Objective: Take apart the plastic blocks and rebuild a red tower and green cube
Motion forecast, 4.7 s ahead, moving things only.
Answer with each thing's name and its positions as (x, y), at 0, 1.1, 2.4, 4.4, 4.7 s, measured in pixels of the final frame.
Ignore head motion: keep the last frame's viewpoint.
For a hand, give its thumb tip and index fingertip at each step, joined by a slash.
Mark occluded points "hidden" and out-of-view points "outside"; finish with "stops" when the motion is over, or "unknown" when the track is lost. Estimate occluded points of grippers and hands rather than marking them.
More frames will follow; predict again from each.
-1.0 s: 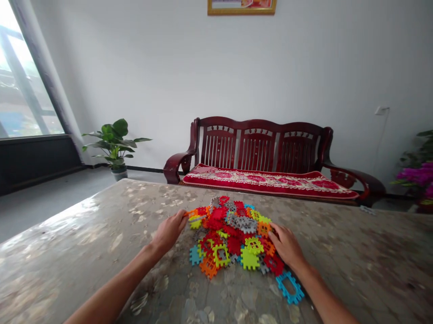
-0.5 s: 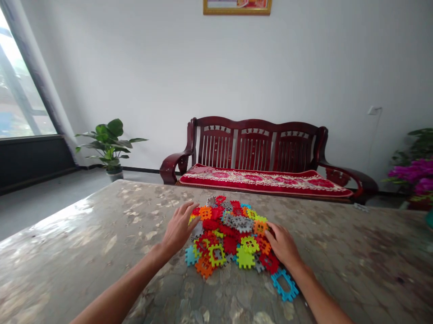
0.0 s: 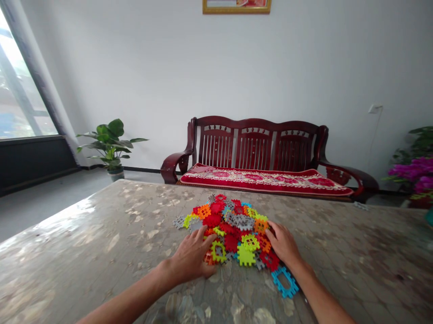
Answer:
pile of colorful plastic blocks: (229, 229) (228, 228) (227, 228) (225, 222) (224, 222)
orange window block: (209, 261) (186, 280) (184, 265) (183, 223) (183, 223)
left hand: (210, 269)/(218, 239) (203, 248)/(209, 242) (179, 272)/(194, 264) (222, 257)/(234, 246) (224, 256)/(232, 245)
right hand: (268, 229)/(265, 223) (268, 229)/(265, 223) (264, 231)/(264, 221) (259, 256)/(248, 235) (263, 245)/(254, 233)

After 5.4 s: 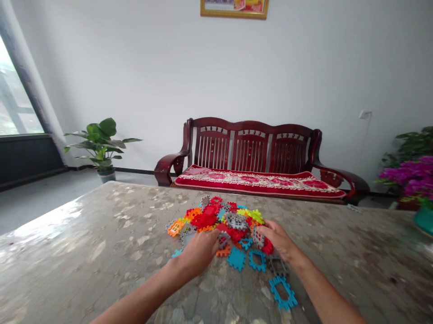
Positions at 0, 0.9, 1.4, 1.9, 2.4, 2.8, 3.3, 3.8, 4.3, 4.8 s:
red square block: hidden (265, 243) (265, 242) (277, 268) (279, 269) (278, 269) (263, 249) (262, 252) (263, 254) (280, 277)
left hand: (216, 240)/(218, 245) (229, 289)/(240, 258) (231, 272)/(234, 252) (233, 275)/(237, 252) (242, 281)/(243, 253) (234, 259)/(236, 254) (193, 218)/(192, 207) (182, 221)/(179, 212) (180, 226)/(177, 220) (179, 225)/(176, 220)

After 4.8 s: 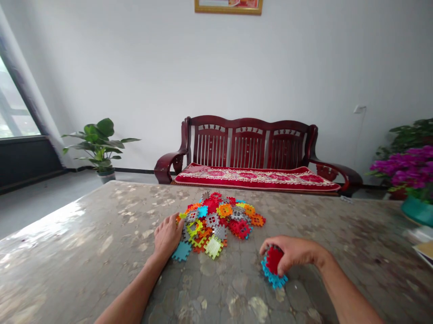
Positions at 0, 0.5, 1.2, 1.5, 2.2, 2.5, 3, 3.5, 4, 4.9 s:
blue square frame block: (276, 277) (273, 272) (266, 263) (265, 260) (233, 229) stops
red square block: (274, 260) (270, 256) (227, 249) stops
left hand: (181, 219)/(178, 215) (181, 219)/(178, 215) (184, 220)/(182, 213) (187, 221)/(185, 213) (193, 227)/(191, 212) (187, 222)/(193, 218) (187, 213)/(186, 201) (176, 208)/(179, 205) (182, 208)/(184, 205) (196, 219)/(196, 207)
right hand: (282, 278)/(263, 256) (279, 268)/(272, 257) (259, 257)/(257, 239) (271, 271)/(264, 252) (241, 234)/(243, 218) (244, 229)/(246, 217) (247, 218)/(251, 206) (263, 216)/(262, 211) (261, 215)/(261, 211) (258, 216)/(259, 212)

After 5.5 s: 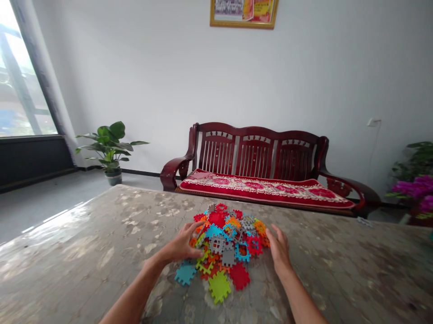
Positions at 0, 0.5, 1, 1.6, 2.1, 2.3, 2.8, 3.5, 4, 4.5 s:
pile of colorful plastic blocks: (227, 242) (227, 247) (228, 254) (227, 259) (231, 259) (231, 259) (228, 255) (228, 250) stops
left hand: (203, 256)/(206, 223) (208, 258)/(213, 222) (216, 249)/(223, 224) (219, 231)/(225, 226) (227, 266)/(228, 228) outside/(239, 275) (214, 315)/(223, 289) (213, 220)/(213, 216) (216, 220)/(214, 210) (205, 218)/(204, 210)
right hand: (268, 229)/(270, 225) (245, 225)/(251, 218) (238, 228)/(239, 222) (236, 222)/(236, 217) (252, 213)/(248, 213) (258, 225)/(256, 223) (250, 242)/(248, 238) (265, 227)/(262, 229) stops

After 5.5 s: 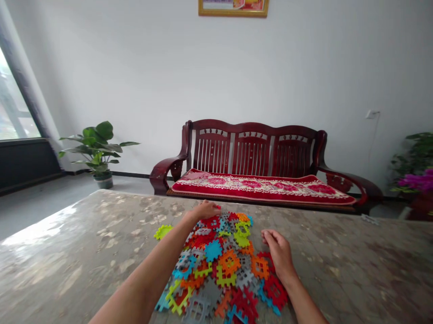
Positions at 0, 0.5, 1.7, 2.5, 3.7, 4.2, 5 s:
pile of colorful plastic blocks: (222, 261) (222, 261) (224, 264) (217, 266) (216, 269) (199, 271) (156, 275)
left hand: (220, 213)/(216, 211) (213, 221)/(214, 221) (237, 235)/(240, 224) (171, 230)/(174, 223) (184, 227)/(186, 220) (184, 229)/(186, 223) (137, 228)/(146, 224)

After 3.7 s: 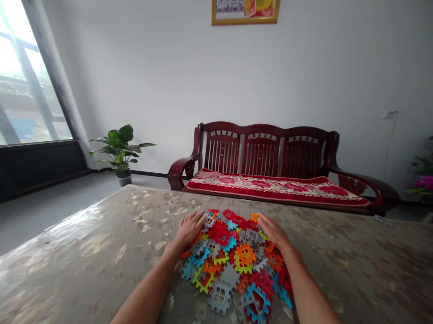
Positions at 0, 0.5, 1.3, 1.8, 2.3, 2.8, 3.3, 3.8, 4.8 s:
pile of colorful plastic blocks: (233, 255) (219, 256) (183, 257) (186, 259) (181, 250) (164, 244) (150, 242) (148, 242) (141, 242)
left hand: (204, 218)/(204, 213) (203, 220)/(204, 215) (164, 218)/(170, 215) (182, 270)/(195, 243) outside/(225, 322) (175, 316)/(191, 288) (162, 311)/(184, 278) (193, 292)/(206, 256) (208, 207)/(203, 203)
right hand: (258, 221)/(257, 215) (238, 222)/(238, 214) (209, 210)/(209, 206) (222, 217)/(221, 212) (217, 218)/(217, 210) (198, 220)/(199, 212) (217, 216)/(214, 212) (265, 226)/(263, 224) (261, 226)/(260, 222)

